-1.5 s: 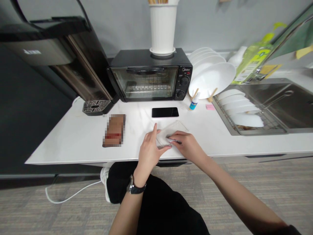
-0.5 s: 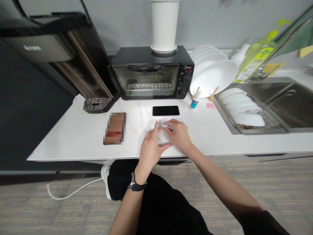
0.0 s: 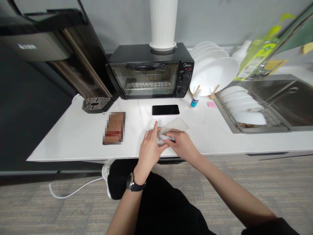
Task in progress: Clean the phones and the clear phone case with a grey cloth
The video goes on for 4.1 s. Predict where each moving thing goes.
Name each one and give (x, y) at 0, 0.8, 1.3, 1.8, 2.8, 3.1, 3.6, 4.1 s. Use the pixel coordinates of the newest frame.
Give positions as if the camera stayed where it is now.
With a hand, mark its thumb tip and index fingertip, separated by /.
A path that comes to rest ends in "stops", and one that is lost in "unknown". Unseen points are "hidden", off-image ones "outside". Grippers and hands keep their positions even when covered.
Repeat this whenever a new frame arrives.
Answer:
grey cloth: (167, 137) (176, 122) (162, 136) (180, 132) (163, 129) (164, 138) (183, 124) (163, 126)
right hand: (165, 139)/(161, 144) (174, 122)/(171, 122) (161, 136)/(156, 138) (177, 133)/(172, 133) (161, 130)/(158, 129) (163, 139)/(160, 143) (182, 125)/(178, 125) (164, 126)/(161, 127)

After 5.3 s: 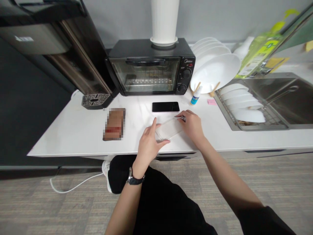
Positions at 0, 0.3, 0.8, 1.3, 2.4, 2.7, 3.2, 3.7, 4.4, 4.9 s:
grey cloth: (181, 118) (169, 122) (168, 135) (186, 125) (166, 135) (179, 130) (181, 119) (160, 134) (185, 121) (160, 133)
left hand: (167, 140)/(157, 115) (166, 141)/(156, 116) (165, 140)/(155, 116) (167, 141)/(156, 116) (164, 140)/(153, 115) (167, 141)/(153, 115) (168, 141)/(153, 114) (160, 141)/(151, 116) (167, 141)/(153, 114) (161, 141)/(154, 117)
right hand: (180, 119)/(176, 118) (168, 123)/(164, 123) (167, 137)/(163, 140) (184, 127)/(179, 126) (163, 137)/(161, 139) (177, 131)/(173, 132) (179, 119)/(176, 119) (159, 134)/(156, 136) (185, 122)/(180, 122) (156, 133)/(156, 135)

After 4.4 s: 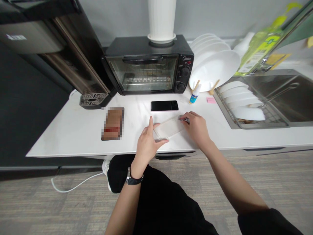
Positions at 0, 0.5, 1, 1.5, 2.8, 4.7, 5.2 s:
grey cloth: (184, 120) (158, 133) (188, 101) (178, 106) (190, 99) (172, 96) (160, 109)
clear phone case: (168, 128) (173, 124) (167, 122) (167, 132) (172, 133) stops
pink smartphone: (164, 106) (164, 106) (164, 106) (164, 106) (159, 101) (167, 112) (159, 103)
left hand: (166, 140)/(152, 113) (160, 140)/(153, 116) (150, 118)/(150, 125) (151, 138)/(147, 135) (155, 93)/(167, 96) (165, 102)/(173, 101) (154, 97)/(163, 94)
right hand: (184, 121)/(179, 121) (155, 132)/(154, 134) (183, 97)/(185, 101) (174, 106)/(175, 107) (188, 98)/(187, 101) (169, 96)/(167, 94) (159, 113)/(156, 114)

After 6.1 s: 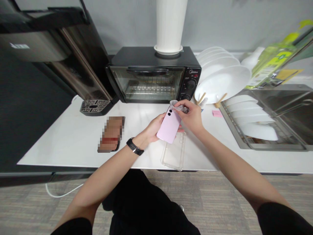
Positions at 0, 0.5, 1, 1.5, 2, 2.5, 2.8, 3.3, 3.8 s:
grey cloth: (178, 106) (166, 122) (172, 116) (180, 108) (165, 125) (173, 116) (181, 106) (178, 107) (172, 114)
pink smartphone: (170, 125) (166, 121) (163, 117) (170, 126) (169, 125) (169, 124) (168, 123) (170, 125) (168, 124)
right hand: (173, 108)/(174, 108) (165, 127)/(160, 128) (176, 120)/(168, 121) (175, 108)/(176, 108) (163, 129)/(159, 130) (176, 120)/(168, 120) (177, 107)/(177, 108) (173, 106)/(175, 107) (166, 113)/(169, 113)

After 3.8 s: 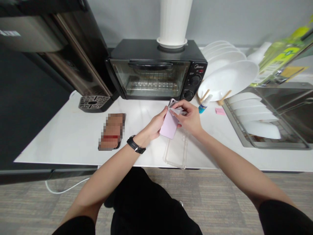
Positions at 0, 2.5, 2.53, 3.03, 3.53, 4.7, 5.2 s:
grey cloth: (175, 111) (180, 109) (181, 107) (176, 109) (169, 126) (178, 108) (168, 124)
pink smartphone: (171, 121) (167, 116) (168, 116) (170, 126) (168, 114) (171, 126) (165, 112)
left hand: (168, 107)/(178, 111) (163, 104)/(176, 105) (163, 104)/(176, 105) (170, 111)/(181, 115) (164, 105)/(175, 105) (171, 112)/(184, 117) (161, 103)/(173, 102)
right hand: (169, 110)/(172, 110) (182, 113)/(175, 113) (182, 112)/(176, 112) (174, 113)/(171, 112) (172, 129)/(166, 135) (176, 113)/(173, 112) (171, 128)/(165, 132)

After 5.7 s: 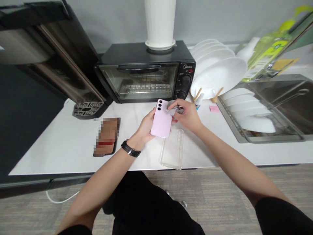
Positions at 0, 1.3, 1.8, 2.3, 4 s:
grey cloth: (174, 108) (163, 118) (174, 105) (159, 126) (157, 130)
pink smartphone: (162, 119) (159, 114) (167, 124) (163, 117) (161, 114)
left hand: (158, 108)/(170, 109) (153, 105)/(163, 102) (163, 111)/(176, 114) (159, 107)/(168, 110) (155, 105)/(168, 105)
right hand: (174, 112)/(169, 110) (168, 121)/(161, 126) (173, 108)/(169, 109) (163, 127)/(157, 132) (159, 132)/(156, 139)

